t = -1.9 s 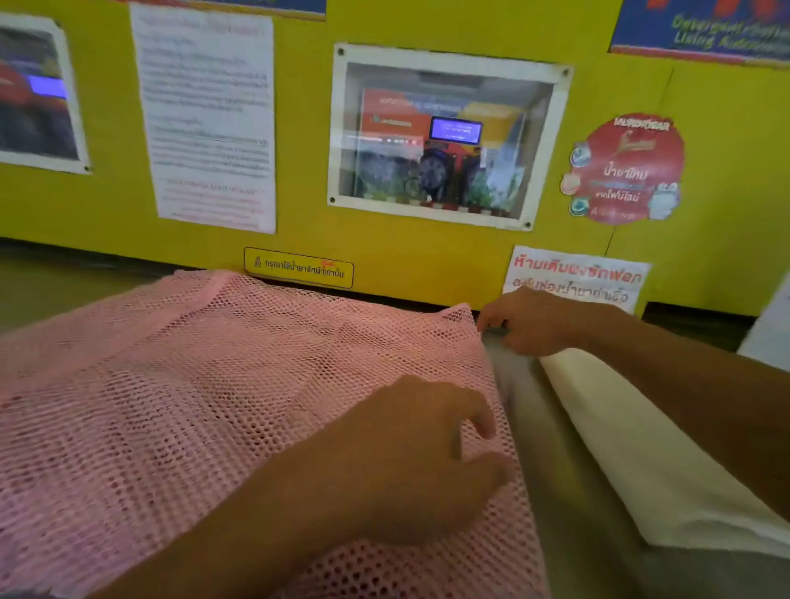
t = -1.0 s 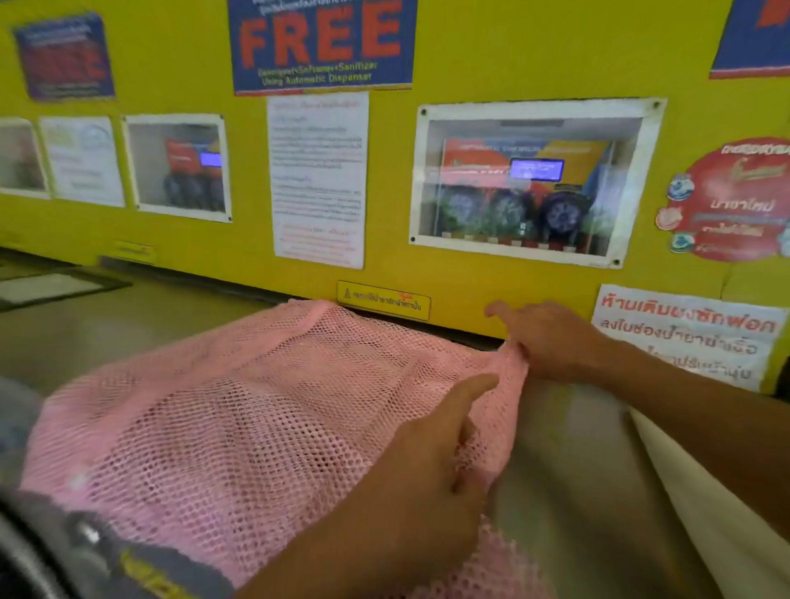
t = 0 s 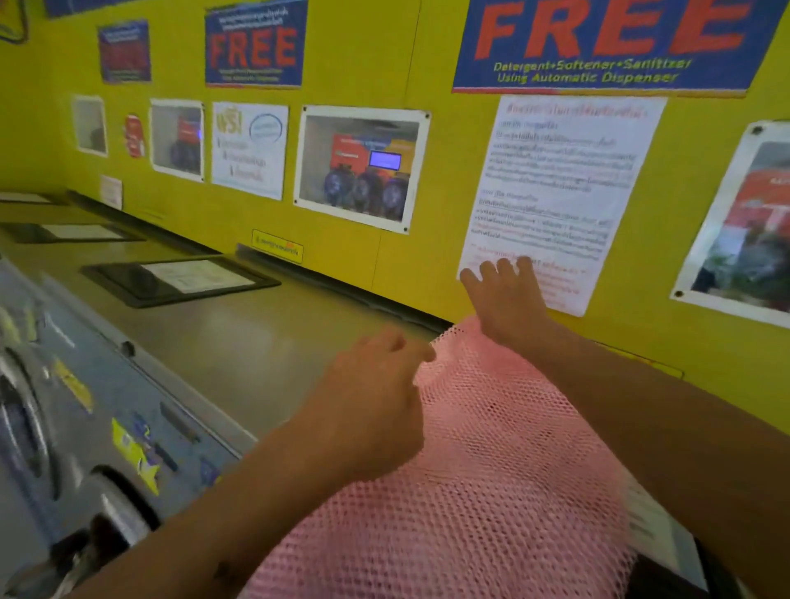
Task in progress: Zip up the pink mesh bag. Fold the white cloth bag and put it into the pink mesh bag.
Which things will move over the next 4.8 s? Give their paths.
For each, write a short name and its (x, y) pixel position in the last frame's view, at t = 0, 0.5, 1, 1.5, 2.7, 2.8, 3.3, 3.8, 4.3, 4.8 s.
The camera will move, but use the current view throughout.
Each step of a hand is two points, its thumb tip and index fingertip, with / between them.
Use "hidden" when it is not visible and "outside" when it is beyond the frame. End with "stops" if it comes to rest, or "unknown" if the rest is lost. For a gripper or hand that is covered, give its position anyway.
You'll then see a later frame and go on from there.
pink mesh bag: (469, 488) (446, 481) (442, 481) (455, 488) outside stops
left hand: (419, 379)/(437, 331) (458, 446)/(447, 396) (457, 444)/(447, 394) (464, 435)/(453, 386) outside outside outside (747, 472)/(699, 418) (779, 559)/(694, 473) (788, 541)/outside
right hand: (497, 308)/(480, 278) (469, 378)/(462, 344) (492, 318)/(484, 296) (549, 390)/(529, 365) outside outside outside outside outside outside

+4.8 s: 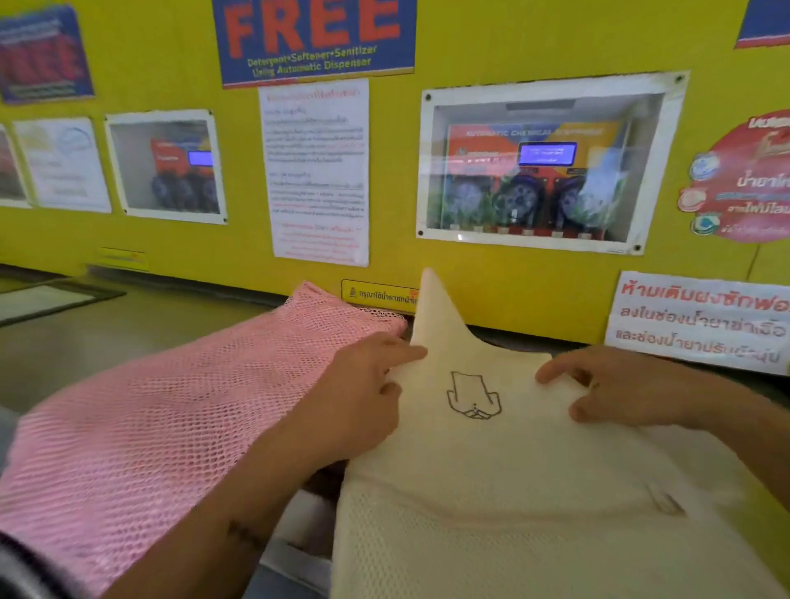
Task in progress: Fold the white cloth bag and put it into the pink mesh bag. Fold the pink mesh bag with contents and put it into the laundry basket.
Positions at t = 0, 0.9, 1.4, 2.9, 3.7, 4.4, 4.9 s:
pink mesh bag: (185, 426) (185, 426) (185, 426) (217, 337) (272, 355) (237, 378) (225, 373)
white cloth bag: (506, 475) (226, 417) (140, 428) hidden hidden (217, 432) (210, 435)
left hand: (393, 379)/(426, 344) (180, 380)/(196, 363) (98, 382)/(121, 374) (133, 280)/(145, 218) (268, 353)/(242, 320) (177, 341)/(163, 335) (166, 357)/(181, 308)
right hand: (567, 413)/(535, 383) (233, 419)/(251, 384) (75, 460)/(104, 405) (261, 292)/(238, 239) (305, 324)/(297, 317) (261, 327)/(265, 301) (251, 349)/(251, 313)

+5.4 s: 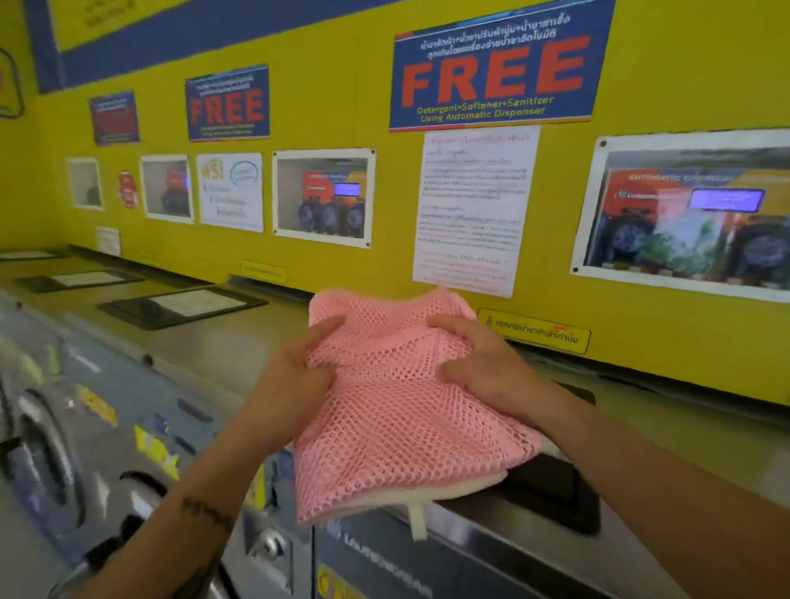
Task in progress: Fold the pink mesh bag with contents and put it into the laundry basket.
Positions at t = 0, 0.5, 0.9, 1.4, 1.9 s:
pink mesh bag: (397, 401) outside outside outside outside
white cloth bag: (407, 497) outside hidden outside hidden
left hand: (326, 369)/(351, 316) outside outside outside outside
right hand: (438, 373)/(422, 319) outside outside outside outside

